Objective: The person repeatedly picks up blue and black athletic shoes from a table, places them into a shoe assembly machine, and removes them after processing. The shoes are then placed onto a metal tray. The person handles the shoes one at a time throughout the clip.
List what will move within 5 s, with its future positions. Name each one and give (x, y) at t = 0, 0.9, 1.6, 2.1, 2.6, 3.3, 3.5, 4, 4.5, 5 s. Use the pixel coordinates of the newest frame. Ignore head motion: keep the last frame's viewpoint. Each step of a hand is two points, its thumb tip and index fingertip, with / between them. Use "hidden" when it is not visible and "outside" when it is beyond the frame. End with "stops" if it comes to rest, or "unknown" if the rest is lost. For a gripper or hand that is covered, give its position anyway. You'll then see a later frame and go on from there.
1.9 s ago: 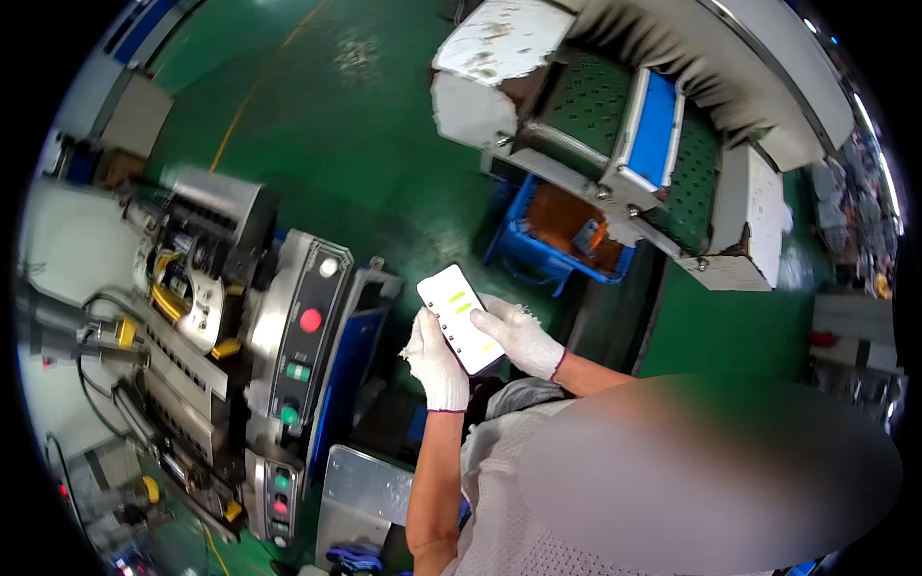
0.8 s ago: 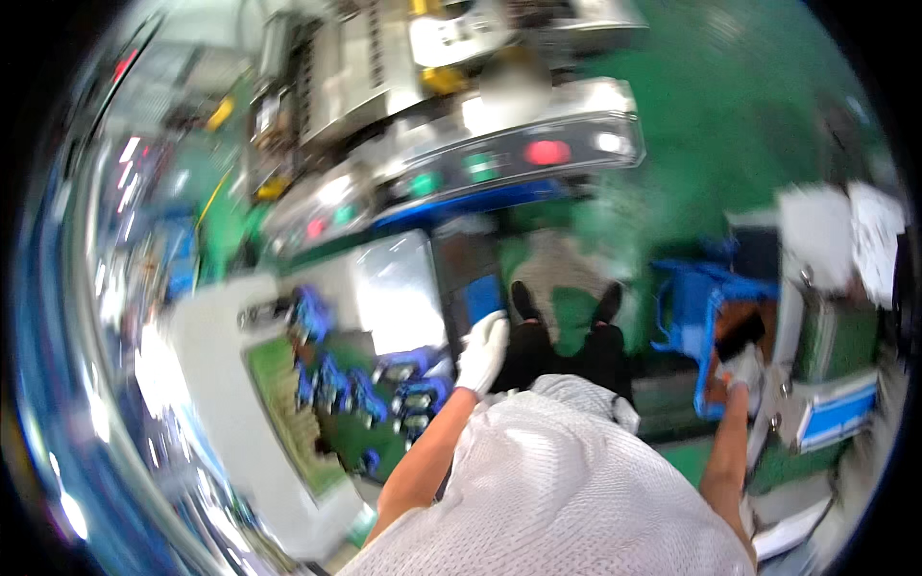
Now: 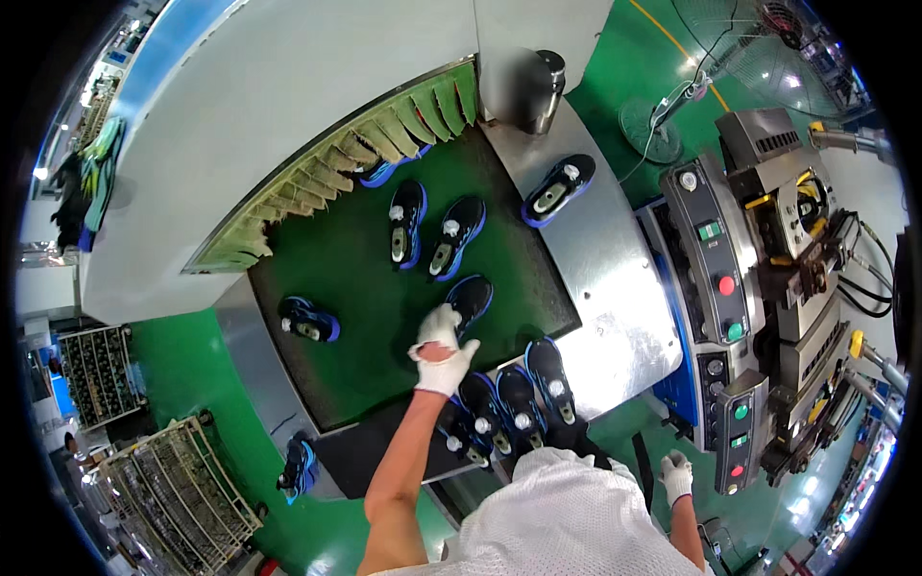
black and blue sneaker: (464, 305) (646, 380) (818, 412) (825, 372) (792, 215) (791, 188) (814, 216) (814, 216) hidden hidden
black and blue sneaker: hidden (845, 243) (799, 202) (818, 199) (638, 318) (586, 372) (587, 372) (590, 373) (619, 390) (701, 569)
black and blue sneaker: (549, 379) (549, 379) (549, 379) (549, 379) (549, 379) (549, 379) (549, 379) (545, 371) (535, 369) (695, 536)
left hand: (476, 344)/(457, 314) (654, 349)/(649, 299) (801, 207)/(803, 171) (824, 205)/(817, 166) (627, 337)/(605, 313) (592, 416)/(567, 404) (552, 459)/(534, 449) (550, 391)/(554, 372) (544, 379)/(525, 357) (683, 530)/(705, 513)
right hand: (665, 460)/(671, 453) (660, 368)/(629, 362) (812, 447)/(805, 408) (821, 395)/(816, 371) (802, 205)/(802, 204) (798, 171)/(794, 174) (776, 283)/(795, 251) (597, 413)/(620, 362) (605, 400)/(610, 391) (679, 559)/(660, 548)

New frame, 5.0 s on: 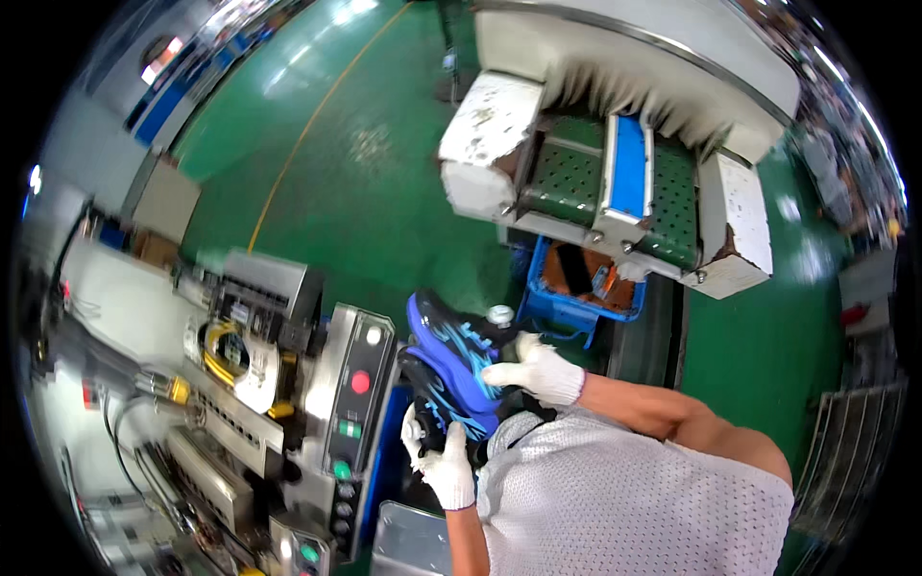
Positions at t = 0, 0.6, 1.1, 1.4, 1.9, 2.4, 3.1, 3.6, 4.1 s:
black and blue sneaker: (458, 350) (674, 162) (455, 342) stops
black and blue sneaker: (444, 403) (578, 120) hidden hidden hidden hidden (587, 100) stops
black and blue sneaker: (222, 340) (222, 340) (222, 340) (222, 340) (222, 340) (222, 340) (222, 340) (232, 334) (220, 367)
black and blue sneaker: outside outside outside outside outside outside (332, 457) (354, 325) (292, 316)
left hand: (455, 427)/(417, 407) (590, 135)/(568, 115) (437, 517)/(428, 517) outside outside outside (279, 516)/(249, 520) (243, 322)/(234, 339) (227, 383)/(221, 378)
right hand: (483, 378)/(503, 350) (663, 165)/(694, 170) (453, 465)/(421, 473) outside outside outside (338, 469)/(328, 453) (343, 331)/(345, 319) (288, 332)/(289, 312)

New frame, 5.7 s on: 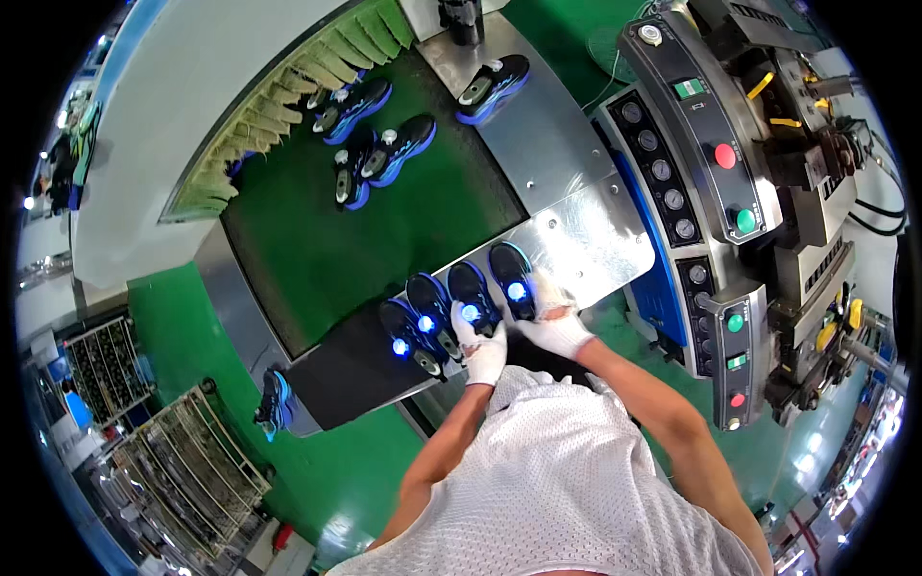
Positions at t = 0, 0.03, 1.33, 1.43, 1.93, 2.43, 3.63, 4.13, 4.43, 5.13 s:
black and blue sneaker: hidden hidden hidden hidden hidden (777, 97) (777, 97) (766, 89) (783, 88) (544, 228)
black and blue sneaker: (473, 298) (472, 295) outside outside outside hidden hidden hidden hidden hidden
black and blue sneaker: (513, 279) (508, 278) outside outside outside hidden hidden hidden hidden hidden
black and blue sneaker: (399, 150) (399, 150) hidden hidden hidden (399, 144) (727, 263) (803, 329) (799, 293) (739, 113)
left hand: (494, 325)/(458, 307) (496, 318)/(459, 300) (649, 570)/(668, 569) (643, 569)/(660, 565) (637, 474)/(640, 454) (427, 104)/(416, 99) (746, 163)/(759, 117) (759, 100)/(756, 72) (784, 88)/(776, 54) (556, 255)/(540, 230)
right hand: (531, 318)/(547, 274) (506, 315)/(521, 273) outside outside (656, 517)/(663, 514) (646, 382)/(654, 376) (781, 295)/(754, 255) (839, 365)/(819, 308) (829, 323)/(804, 283) (739, 101)/(737, 104)

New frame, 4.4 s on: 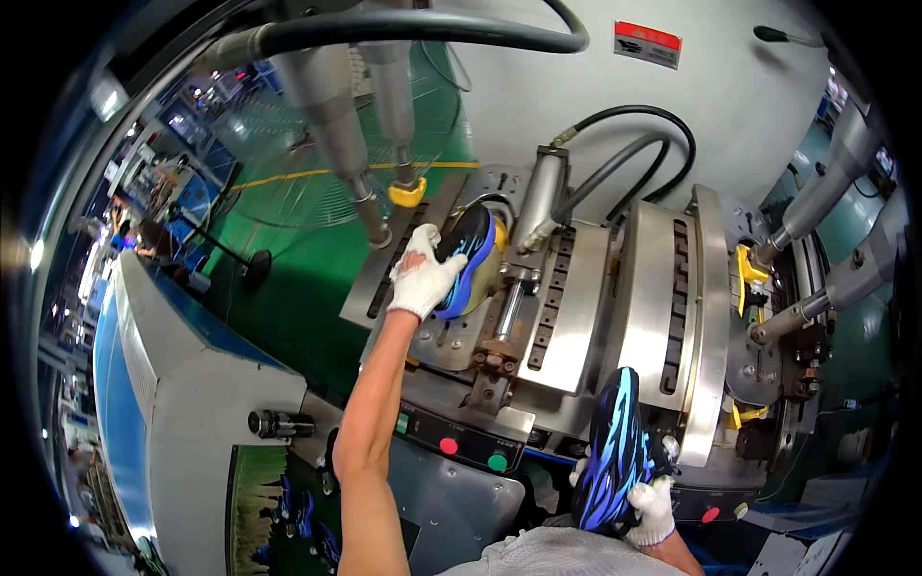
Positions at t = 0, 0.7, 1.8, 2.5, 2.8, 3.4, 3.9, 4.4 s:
black and blue sneaker: (461, 259) (429, 528) (360, 470) stops
black and blue sneaker: hidden hidden hidden hidden hidden hidden (754, 350) (717, 326)
black and blue sneaker: (612, 451) (515, 251) (457, 267) hidden hidden hidden hidden hidden
black and blue sneaker: (330, 549) (330, 549) (330, 549) (376, 552) outside (757, 571) (783, 541) (766, 523)
left hand: (461, 260)/(430, 231) (448, 539)/(426, 533) (370, 474)/(356, 466) (386, 559)/(365, 549) outside/(471, 549) (678, 499)/(677, 460) (731, 381)/(720, 336) (716, 337)/(699, 304)
right hand: (629, 490)/(602, 448) (505, 244)/(508, 246) (522, 440)/(519, 394) (493, 552)/(508, 518) (516, 559)/(484, 566) outside/(723, 535) (752, 558)/(749, 512) (724, 544)/(731, 517)

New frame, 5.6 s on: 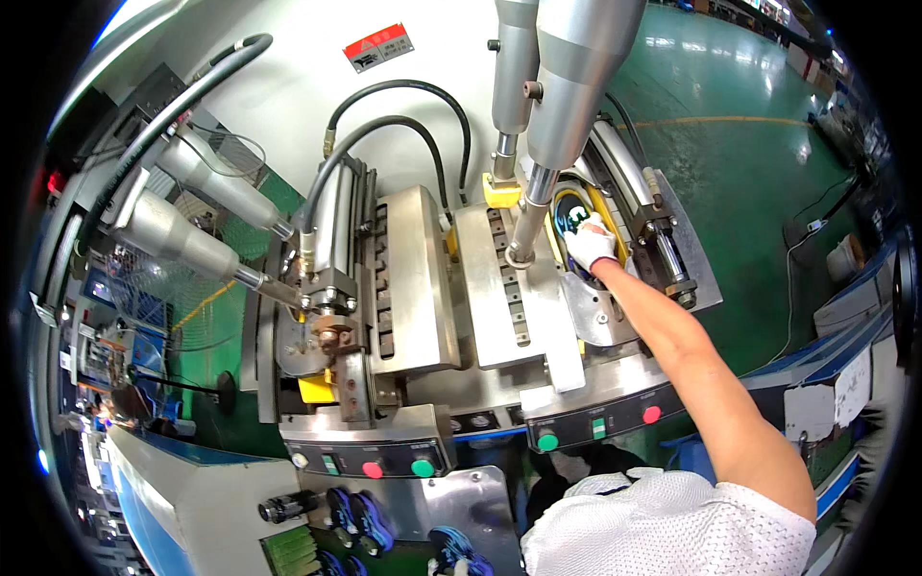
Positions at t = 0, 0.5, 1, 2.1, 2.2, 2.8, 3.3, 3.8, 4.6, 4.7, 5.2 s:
black and blue sneaker: (454, 549) (466, 555) (471, 562) (682, 525) (735, 528) (838, 503) hidden hidden hidden hidden hidden
black and blue sneaker: (575, 223) (601, 189) stops
black and blue sneaker: outside outside outside (650, 526) (710, 522) (852, 441) (840, 458) hidden hidden hidden hidden
black and blue sneaker: (329, 571) (329, 571) (329, 571) (329, 571) (329, 571) (329, 571) (329, 571) (338, 571) (468, 568) (459, 570) (467, 459)
left hand: (466, 559)/(437, 563) (480, 555)/(479, 566) outside (636, 551)/(628, 516) (691, 547)/(700, 508) (838, 456)/(843, 424) (484, 525)/(473, 521) (342, 574)/(335, 575) outside/(427, 572) outside/(403, 556) (346, 422)/(326, 399)
right hand: (564, 233)/(577, 230) (551, 350)/(556, 303) (529, 512)/(500, 479) (671, 534)/(685, 516) (723, 542)/(734, 526) (839, 497)/(843, 512) (677, 479)/(679, 462) (623, 474)/(627, 457) (472, 558)/(467, 558) (451, 558)/(440, 555) (515, 481)/(471, 444)

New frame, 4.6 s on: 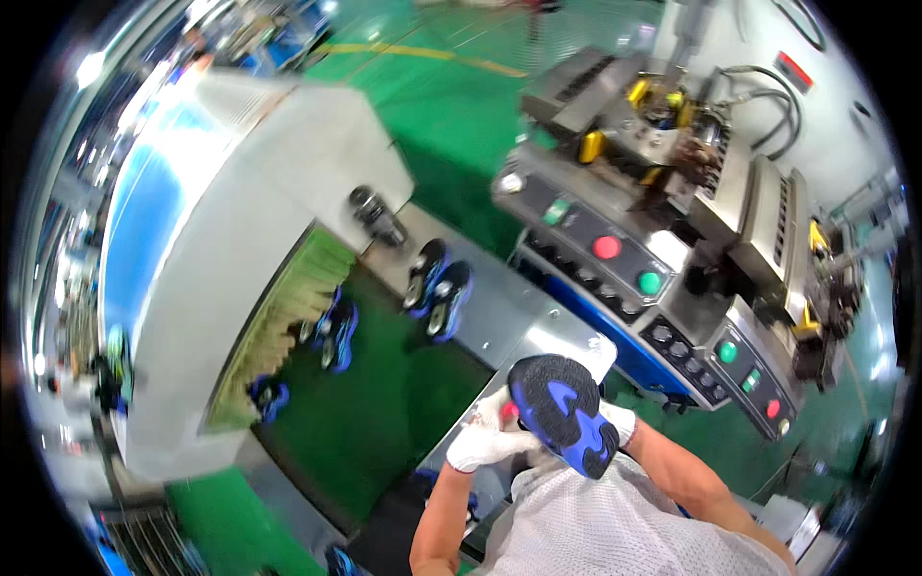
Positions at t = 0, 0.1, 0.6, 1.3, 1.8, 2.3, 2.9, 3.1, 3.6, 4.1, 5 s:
black and blue sneaker: hidden hidden (679, 129) (645, 128) (548, 255) (491, 408) (485, 381) (484, 409) (448, 467) (461, 470) (461, 470)
black and blue sneaker: (563, 413) (578, 404) (725, 293) (739, 298) (619, 133) (652, 154) (670, 129) (662, 130) (630, 134) hidden hidden
black and blue sneaker: (268, 396) (268, 396) (268, 396) (268, 396) (268, 396) (268, 396) (268, 396) (268, 396) (268, 396) (268, 396) (314, 411)
left hand: (532, 434)/(526, 386) (554, 400)/(546, 347) (634, 193)/(639, 165) (634, 128)/(618, 106) (536, 291)/(509, 270) (501, 433)/(475, 435) (505, 405)/(480, 409) (504, 420)/(482, 424) (485, 467)/(451, 472) (468, 498)/(451, 492) (325, 411)/(320, 410)
right hand: (568, 406)/(549, 406) (579, 386)/(554, 379) (742, 336)/(711, 294) (745, 333)/(732, 314) (631, 128)/(631, 126) (629, 136)/(633, 136) (631, 118)/(630, 123) (605, 141)/(608, 124) (622, 309)/(621, 260) (563, 416)/(559, 376) (603, 428)/(611, 406)

